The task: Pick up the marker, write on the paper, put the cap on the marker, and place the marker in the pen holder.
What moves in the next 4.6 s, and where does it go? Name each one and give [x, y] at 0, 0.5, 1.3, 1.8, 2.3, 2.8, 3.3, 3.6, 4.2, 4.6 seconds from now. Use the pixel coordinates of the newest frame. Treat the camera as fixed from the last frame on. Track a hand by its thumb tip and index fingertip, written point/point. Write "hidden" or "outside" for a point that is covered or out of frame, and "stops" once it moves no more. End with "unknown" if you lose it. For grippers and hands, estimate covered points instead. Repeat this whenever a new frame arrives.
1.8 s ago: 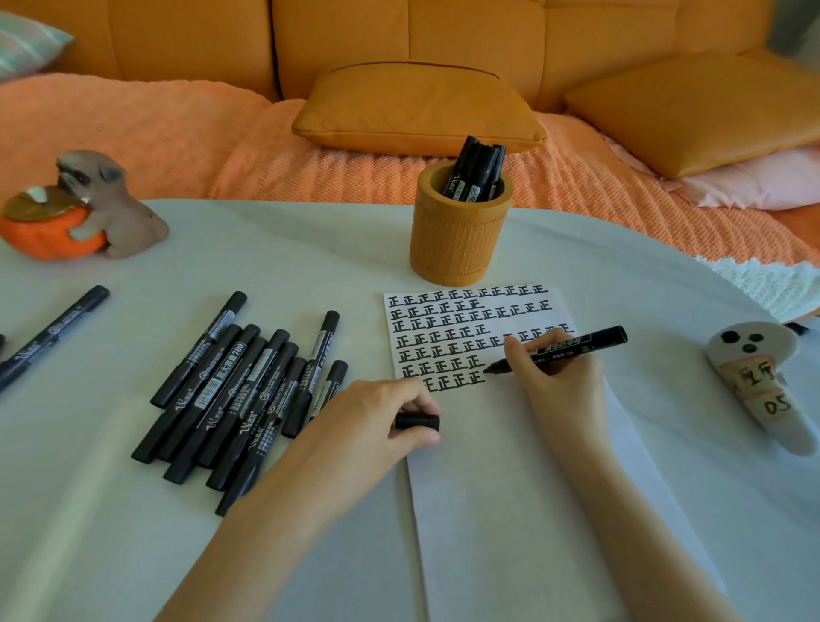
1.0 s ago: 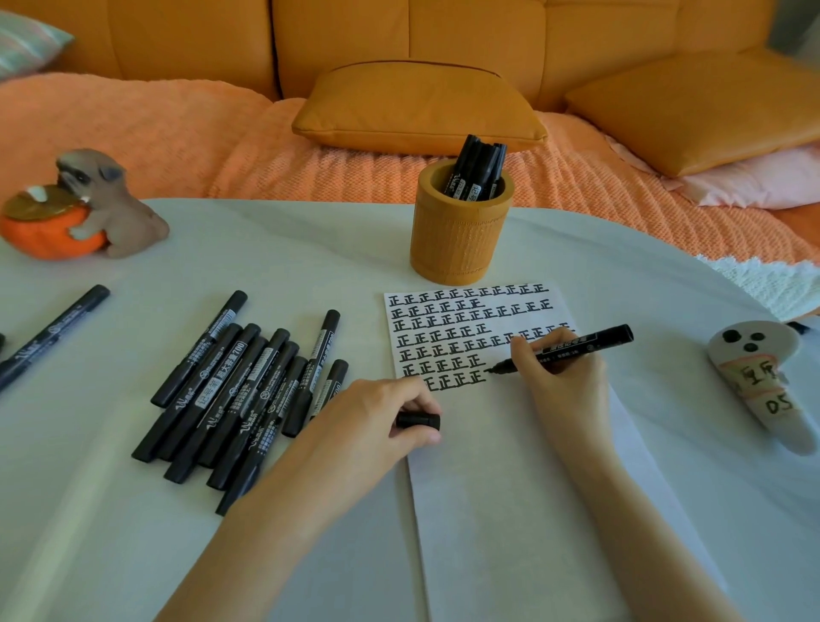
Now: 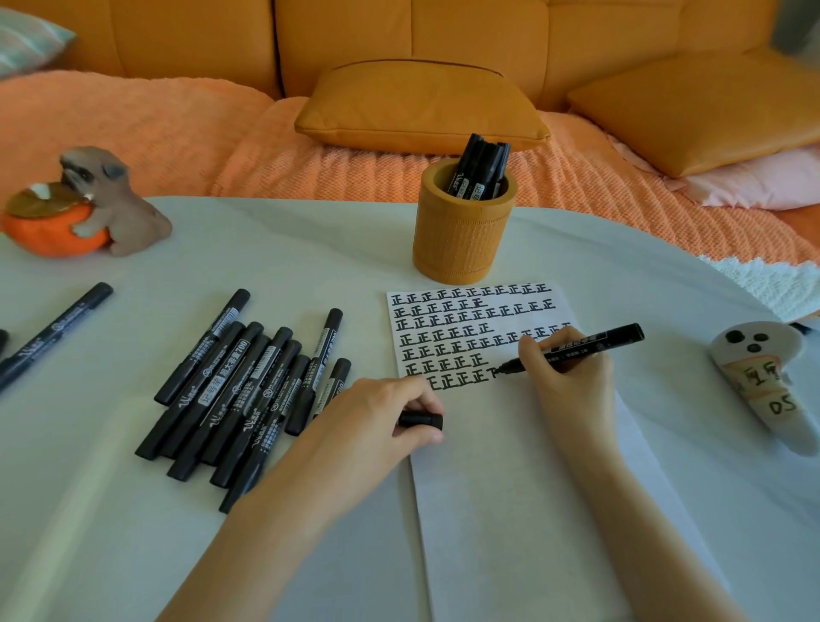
black marker: [573, 349] [565, 350] [566, 351] [577, 349] [588, 346] [548, 356] [519, 363] [510, 359] [445, 354] [492, 267]
black marker cap: [422, 418] [422, 419] [421, 419] [422, 419] [421, 384] [432, 377] hidden hidden hidden hidden
left hand: [446, 432]/[446, 415] [447, 431]/[447, 413] [446, 432]/[446, 414] [446, 433]/[447, 416] [447, 391]/[451, 378] [460, 390]/[448, 370] [477, 392]/[461, 381] [470, 380]/[457, 369] [447, 353]/[438, 348] [398, 333]/[408, 346]
right hand: [525, 338]/[538, 362] [516, 335]/[528, 363] [517, 343]/[533, 367] [533, 345]/[549, 365] [547, 307]/[544, 346] [505, 326]/[533, 364] [483, 341]/[510, 380] [478, 321]/[488, 381] [444, 357]/[445, 335] [485, 259]/[496, 251]

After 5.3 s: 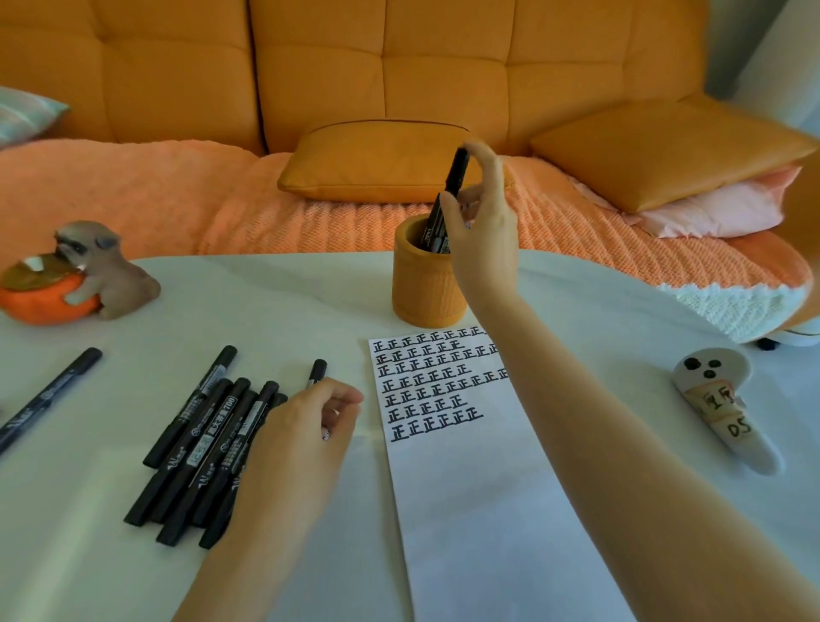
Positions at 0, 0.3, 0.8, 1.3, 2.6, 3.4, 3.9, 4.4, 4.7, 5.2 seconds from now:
black marker: [446, 203] [452, 223] hidden hidden hidden hidden hidden hidden hidden hidden
black marker: hidden hidden [323, 429] [353, 429] [440, 405] [564, 374] [551, 381] stops
left hand: [356, 403]/[367, 400] [338, 399]/[351, 392] [339, 425]/[334, 401] [381, 416]/[371, 392] [433, 431]/[420, 438] [438, 474]/[432, 452] [432, 473]/[429, 457] stops
right hand: [450, 194]/[471, 146] [447, 223]/[455, 192] [458, 362]/[441, 352] [418, 403]/[408, 402] [471, 358]/[451, 381] [515, 359]/[524, 384] [509, 370]/[518, 399] [499, 372]/[509, 396] [508, 371]/[521, 401] [505, 373]/[517, 405]

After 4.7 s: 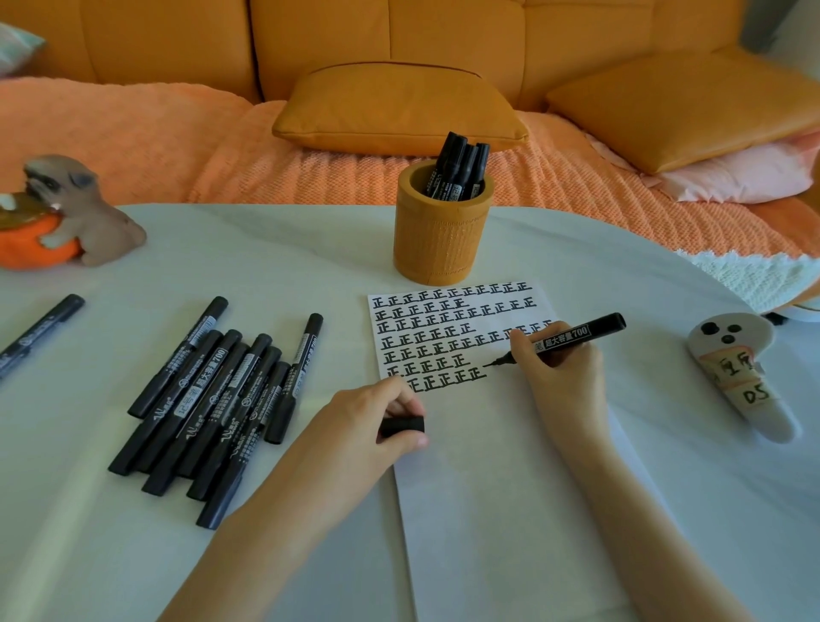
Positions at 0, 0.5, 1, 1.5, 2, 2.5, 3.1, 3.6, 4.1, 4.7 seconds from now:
black marker: [560, 341] [558, 341] [564, 341] [562, 341] [558, 341] [557, 342] [556, 343] [570, 340] [533, 346] [480, 368]
black marker cap: [402, 425] [403, 424] [403, 424] [403, 424] [403, 424] [403, 424] [403, 424] [402, 424] [406, 383] hidden
left hand: [434, 434]/[428, 419] [433, 433]/[428, 420] [433, 434]/[427, 421] [433, 433]/[428, 421] [432, 433]/[429, 419] [434, 432]/[430, 418] [434, 432]/[428, 420] [431, 433]/[429, 418] [435, 395]/[422, 368] [449, 399]/[428, 391]
right hand: [515, 329]/[527, 361] [512, 331]/[523, 365] [518, 331]/[532, 360] [518, 333]/[533, 360] [511, 330]/[523, 363] [514, 338]/[529, 365] [512, 339]/[528, 364] [526, 335]/[543, 361] [488, 320]/[514, 355] [443, 347]/[464, 395]

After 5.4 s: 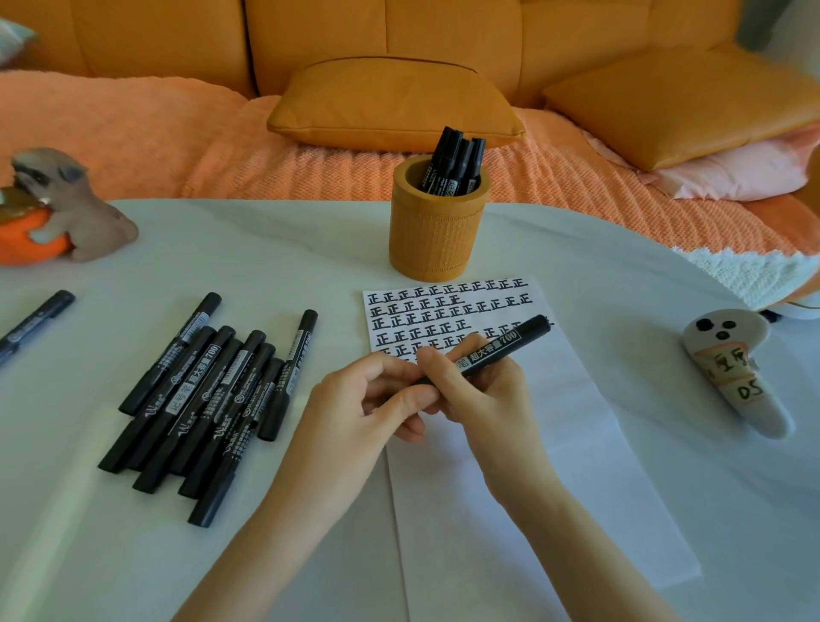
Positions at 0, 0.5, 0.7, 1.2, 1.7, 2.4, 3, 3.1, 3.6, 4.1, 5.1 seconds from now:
black marker: [471, 360] [419, 340] [402, 363] [406, 347] [469, 135] [445, 167] hidden hidden hidden hidden hidden
black marker: [287, 375] [287, 375] [287, 375] [287, 375] [287, 375] [297, 349] [315, 361] [322, 352] [418, 354] [433, 351] [468, 357]
left hand: [433, 387]/[436, 382] [400, 349]/[400, 354] [407, 345]/[405, 372] [388, 311]/[387, 375] [324, 344]/[334, 335] [311, 370]/[304, 332] [316, 365]/[319, 327] [328, 352]/[331, 317] [409, 366]/[406, 338] [418, 363]/[407, 391] [445, 367]/[452, 378]
right hand: [424, 351]/[430, 378] [431, 342]/[447, 357] [416, 361]/[409, 337] [403, 351]/[402, 335] [466, 128]/[516, 67] [443, 179]/[438, 134] [476, 193]/[476, 167] [470, 234]/[456, 226] [425, 317]/[415, 354] [436, 320]/[423, 358] [432, 347]/[454, 362]

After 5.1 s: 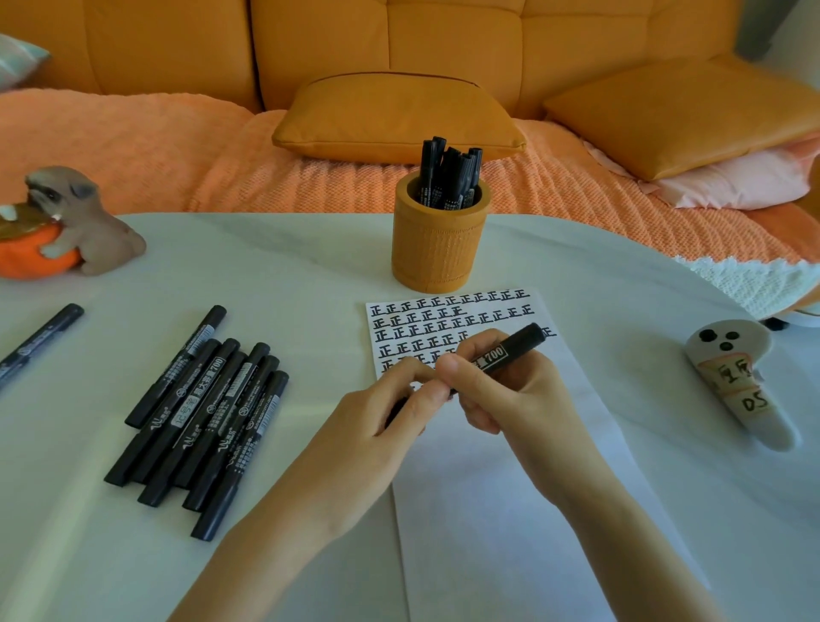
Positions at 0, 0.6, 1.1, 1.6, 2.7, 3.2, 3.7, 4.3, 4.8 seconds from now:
black marker: [469, 372] [583, 340] [573, 347] [567, 348] [571, 348] stops
left hand: [446, 382]/[454, 392] [437, 448]/[440, 428] [431, 455]/[441, 441] stops
right hand: [434, 361]/[455, 376] [530, 321]/[539, 348] [530, 333]/[541, 361] [523, 334]/[532, 361] [532, 341]/[544, 364] [535, 338]/[544, 363] [526, 336]/[533, 366] [532, 341]/[547, 367] [534, 343]/[547, 365]

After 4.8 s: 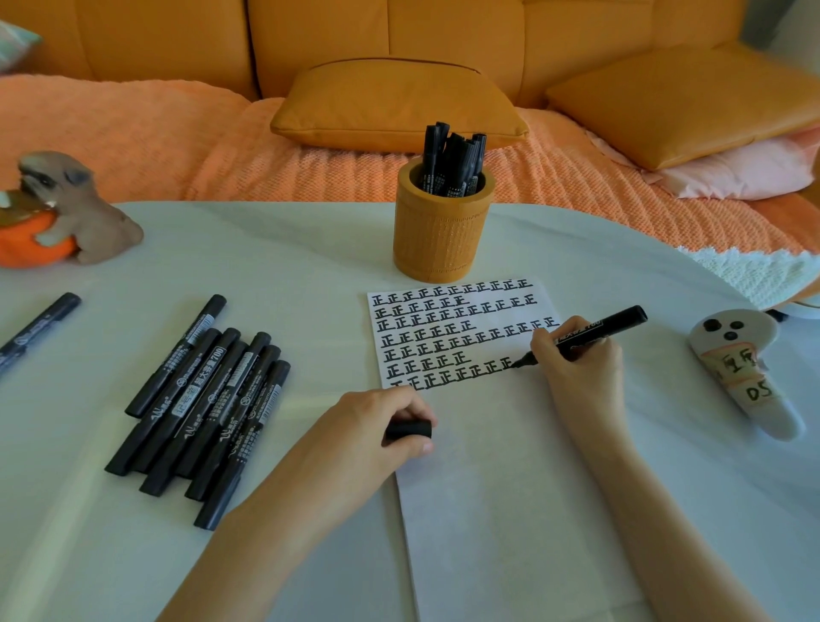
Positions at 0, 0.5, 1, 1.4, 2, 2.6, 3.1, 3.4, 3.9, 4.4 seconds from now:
black marker: [580, 337] [592, 330] [526, 343] [487, 357] [468, 348] [425, 332] [482, 134] [470, 127] [460, 163] [470, 169]
black marker cap: [409, 428] [412, 415] [414, 379] hidden hidden hidden hidden hidden hidden hidden
black marker: [243, 444] [243, 444] [243, 444] [243, 444] [243, 444] [243, 444] [255, 416] [261, 399] [271, 374] [295, 398]
left hand: [437, 439]/[444, 425] [440, 424]/[447, 412] [441, 390]/[430, 369] [451, 387]/[445, 385] [437, 363]/[434, 365] [392, 310]/[397, 375] [353, 345]/[364, 358] [325, 350]/[340, 348] [287, 367]/[291, 347] [309, 392]/[302, 360]
right hand: [538, 332]/[551, 355] [540, 314]/[552, 334] [483, 321]/[505, 358] [454, 335]/[472, 388] [455, 331]/[451, 400] [422, 340]/[422, 322] [486, 123]/[533, 59] [469, 124]/[496, 67] [463, 186]/[474, 137] [469, 347]/[449, 332]

